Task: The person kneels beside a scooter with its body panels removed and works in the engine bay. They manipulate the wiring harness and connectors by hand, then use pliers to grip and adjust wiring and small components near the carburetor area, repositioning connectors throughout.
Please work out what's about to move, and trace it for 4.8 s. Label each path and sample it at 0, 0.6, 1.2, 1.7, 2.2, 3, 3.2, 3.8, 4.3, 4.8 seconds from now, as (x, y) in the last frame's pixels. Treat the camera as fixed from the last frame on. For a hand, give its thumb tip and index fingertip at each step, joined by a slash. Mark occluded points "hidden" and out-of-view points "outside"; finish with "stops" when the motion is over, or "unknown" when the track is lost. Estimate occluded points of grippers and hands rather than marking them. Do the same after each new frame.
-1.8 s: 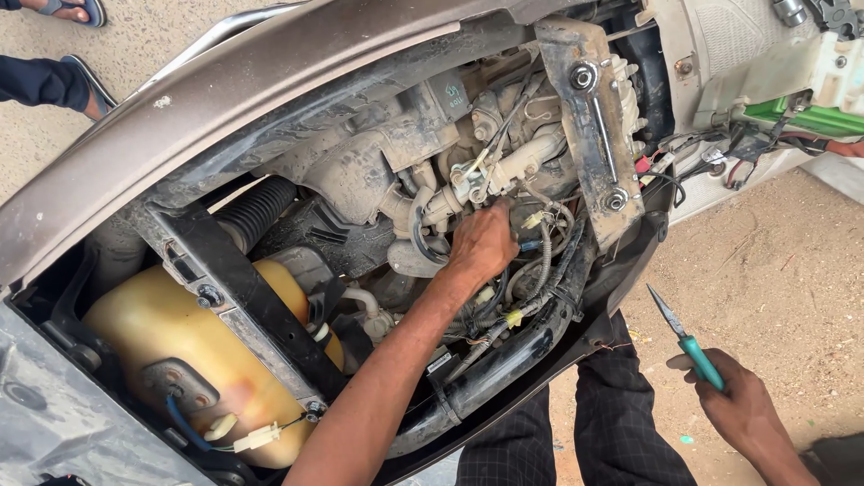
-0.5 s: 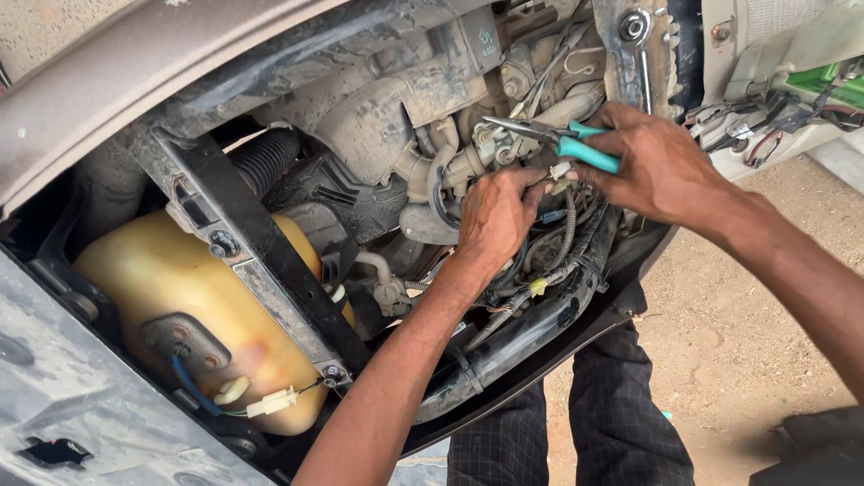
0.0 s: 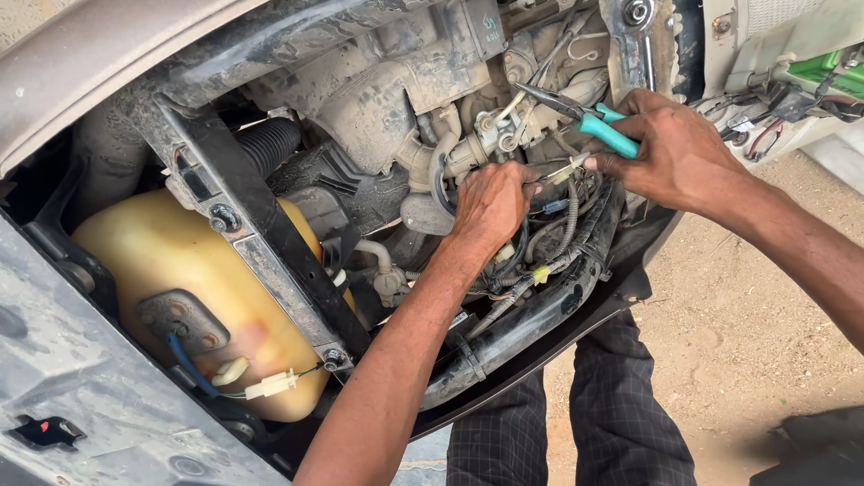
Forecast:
teal-handled needle-nose pliers: (590, 120) (611, 128) (603, 116) (651, 122) (596, 126) (856, 105) outside (645, 137) (611, 147) (620, 153)
small white plug with wire: (578, 161) (586, 167) (580, 159) (568, 143) (566, 149) (560, 151) (567, 150) (557, 140) (567, 141) (565, 139)
left hand: (536, 189)/(537, 176) (534, 187)/(547, 176) (557, 179)/(558, 172) (551, 169)/(551, 164) (552, 173)/(555, 166) (554, 183)/(546, 170) (549, 182)/(547, 167) (542, 168)/(543, 164) (546, 161)/(557, 162) (541, 159)/(554, 158)
right hand: (593, 175)/(618, 140) (603, 185)/(609, 160) (593, 168)/(600, 147) (606, 173)/(611, 156) (563, 171)/(578, 162) (759, 146)/(782, 143) (769, 160)/(818, 126) (640, 171)/(631, 142) (618, 179)/(616, 143) (602, 170)/(611, 152)

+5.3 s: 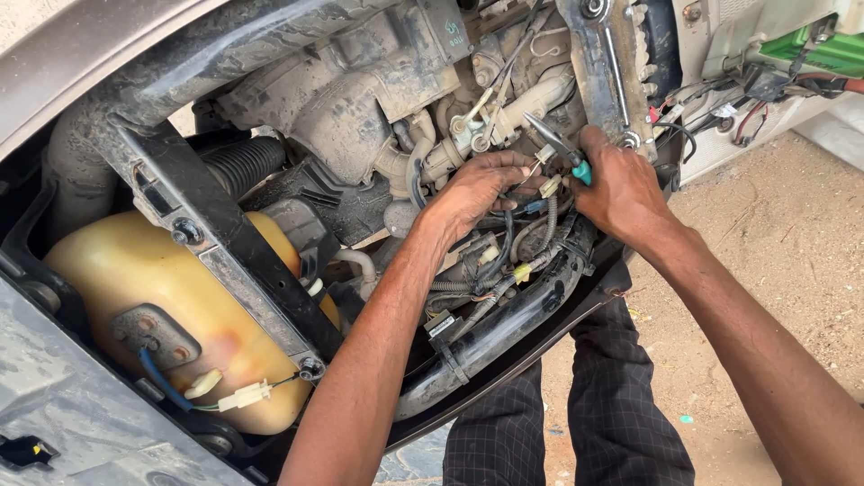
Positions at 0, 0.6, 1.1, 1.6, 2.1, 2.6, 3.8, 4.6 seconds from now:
teal-handled needle-nose pliers: (578, 165) (610, 152) (604, 139) (604, 141) (602, 147) (601, 150) (594, 156) (601, 157)
small white plug with wire: (544, 154) (539, 142) (541, 137) (538, 135) (537, 133) (537, 132) (529, 140) (518, 138)
cream wiring connector socket: (549, 186) (557, 171) (552, 168) (553, 171) (551, 171) (550, 162) (532, 168) (525, 169)
left hand: (526, 172)/(536, 172) (520, 165)/(534, 162) stops
right hand: (573, 183)/(584, 161) (580, 181)/(589, 165) (600, 170)/(586, 153) (595, 170)/(585, 148) (580, 163)/(590, 146) stops

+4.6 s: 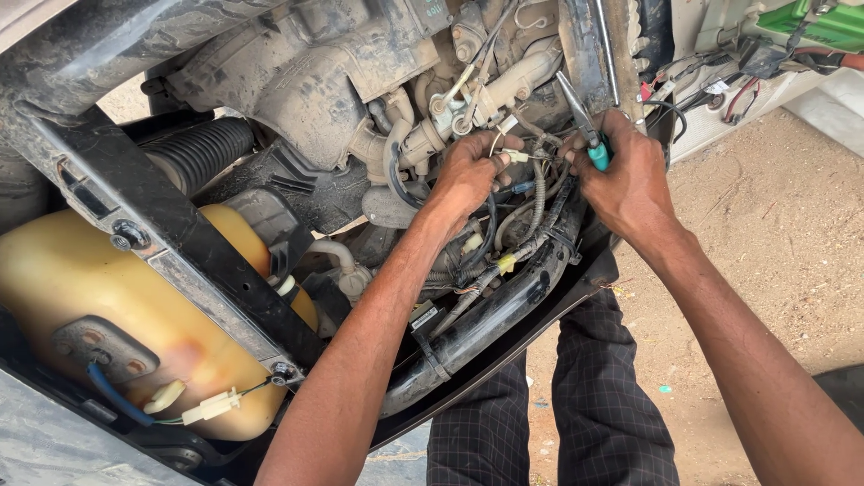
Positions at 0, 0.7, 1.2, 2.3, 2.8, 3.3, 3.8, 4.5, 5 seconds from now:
teal-handled needle-nose pliers: (594, 146) (586, 150) (585, 151) (585, 151) (589, 146) (588, 146) (580, 149) (572, 152) (581, 156)
small white plug with wire: (506, 124) (502, 125) (518, 125) (529, 133) (511, 126) (506, 121) (507, 121) (519, 130) (526, 144)
cream wiring connector socket: (514, 157) (517, 156) (521, 153) (532, 156) (524, 146) (522, 145) (531, 146) (539, 150) (551, 151)
left hand: (507, 156)/(520, 148) (505, 148)/(519, 153) (512, 158)/(524, 148) (500, 144)/(513, 141) (513, 155)/(514, 150) (503, 151)/(505, 146) (503, 149)/(503, 146) (510, 154)/(512, 148) (510, 165)/(514, 156)
right hand: (574, 152)/(585, 147) (566, 154)/(578, 148) (563, 155)/(578, 149) (566, 159)/(571, 150) (570, 158)/(569, 147) (571, 157)/(570, 143) (567, 161)/(572, 151) (554, 171)/(568, 146) (569, 166)/(581, 148)

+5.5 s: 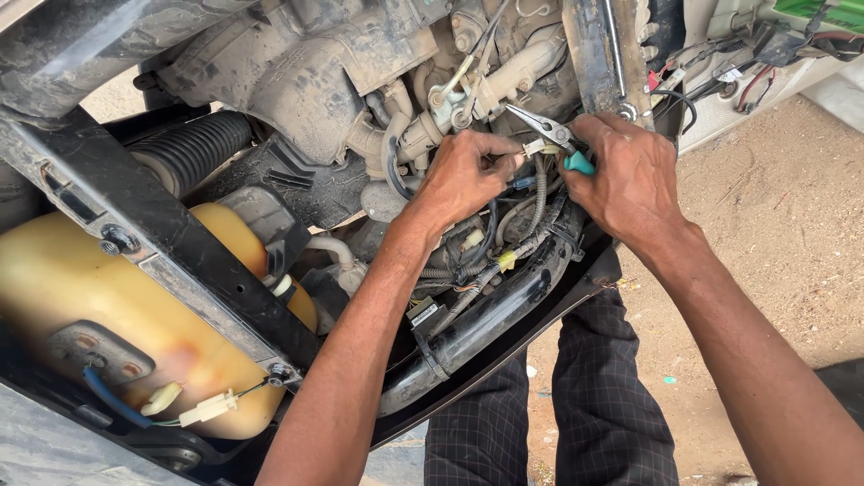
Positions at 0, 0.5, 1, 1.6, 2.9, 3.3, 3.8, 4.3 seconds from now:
left hand: (513, 164)/(521, 152) (514, 172)/(513, 170) (512, 160)/(513, 153) (530, 160)/(532, 142) (532, 159)/(533, 145) (534, 163)/(537, 148) (534, 159)/(534, 141) (534, 157)/(534, 140)
right hand: (570, 163)/(576, 133) (577, 170)/(574, 143) (569, 169)/(573, 146) (567, 162)/(574, 145) (564, 165)/(574, 149) stops

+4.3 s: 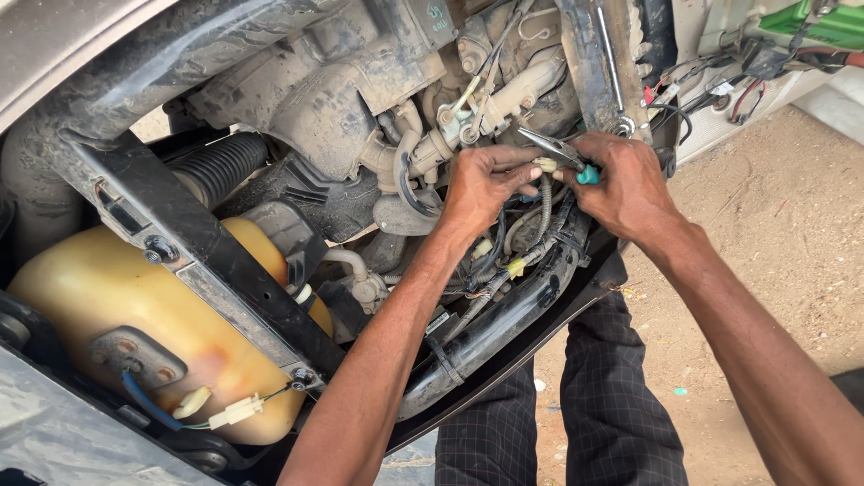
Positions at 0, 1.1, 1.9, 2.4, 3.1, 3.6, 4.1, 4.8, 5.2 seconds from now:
teal-handled needle-nose pliers: (582, 169) (581, 171) (594, 162) (570, 159) (563, 160) (572, 157) (532, 169) (566, 148) (555, 147)
small white plug with wire: (539, 163) (535, 165) (523, 167) (510, 154) (516, 155) (521, 157) hidden hidden hidden
left hand: (538, 170)/(538, 154) (527, 181)/(529, 164) (507, 176)/(508, 174) (489, 156)/(497, 161) (513, 155)/(510, 149) (496, 162)/(509, 160) (498, 168)/(506, 153) (511, 166)/(516, 147) (518, 173)/(521, 155)
right hand: (561, 176)/(572, 164) (561, 182)/(572, 166) (581, 175)/(583, 159) (570, 175)/(566, 148) (567, 174)/(560, 147) (570, 170)/(570, 147) (550, 185)/(523, 141) (563, 152)/(554, 138) (556, 156)/(552, 151)

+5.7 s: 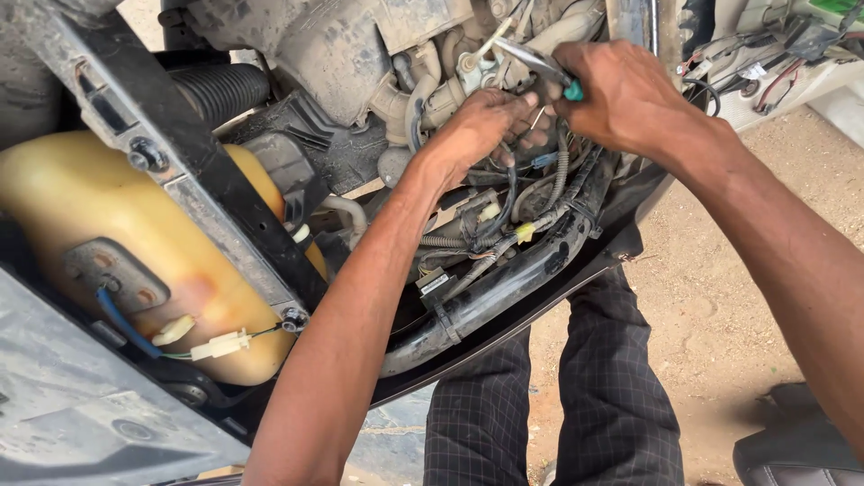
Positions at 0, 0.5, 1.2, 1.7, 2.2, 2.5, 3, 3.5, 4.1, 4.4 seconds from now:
teal-handled needle-nose pliers: (567, 82) (684, 121) (617, 149) (606, 139) (597, 136) (583, 136) stops
left hand: (532, 111)/(542, 123) (522, 118)/(540, 113) (521, 118)/(535, 113) (530, 117)/(536, 115) (537, 135)/(545, 126) (542, 136)/(544, 127) (548, 133)/(537, 121) (547, 133)/(543, 130) (545, 139)/(542, 137) (544, 145)/(539, 139)
right hand: (576, 102)/(575, 99) (666, 154)/(656, 131) (616, 176)/(628, 149) (609, 166)/(615, 168) (603, 162)/(600, 132) (612, 152)/(591, 111) (578, 161)/(589, 144) (584, 162)/(588, 129) (578, 170)/(597, 164) (581, 170)/(600, 159)

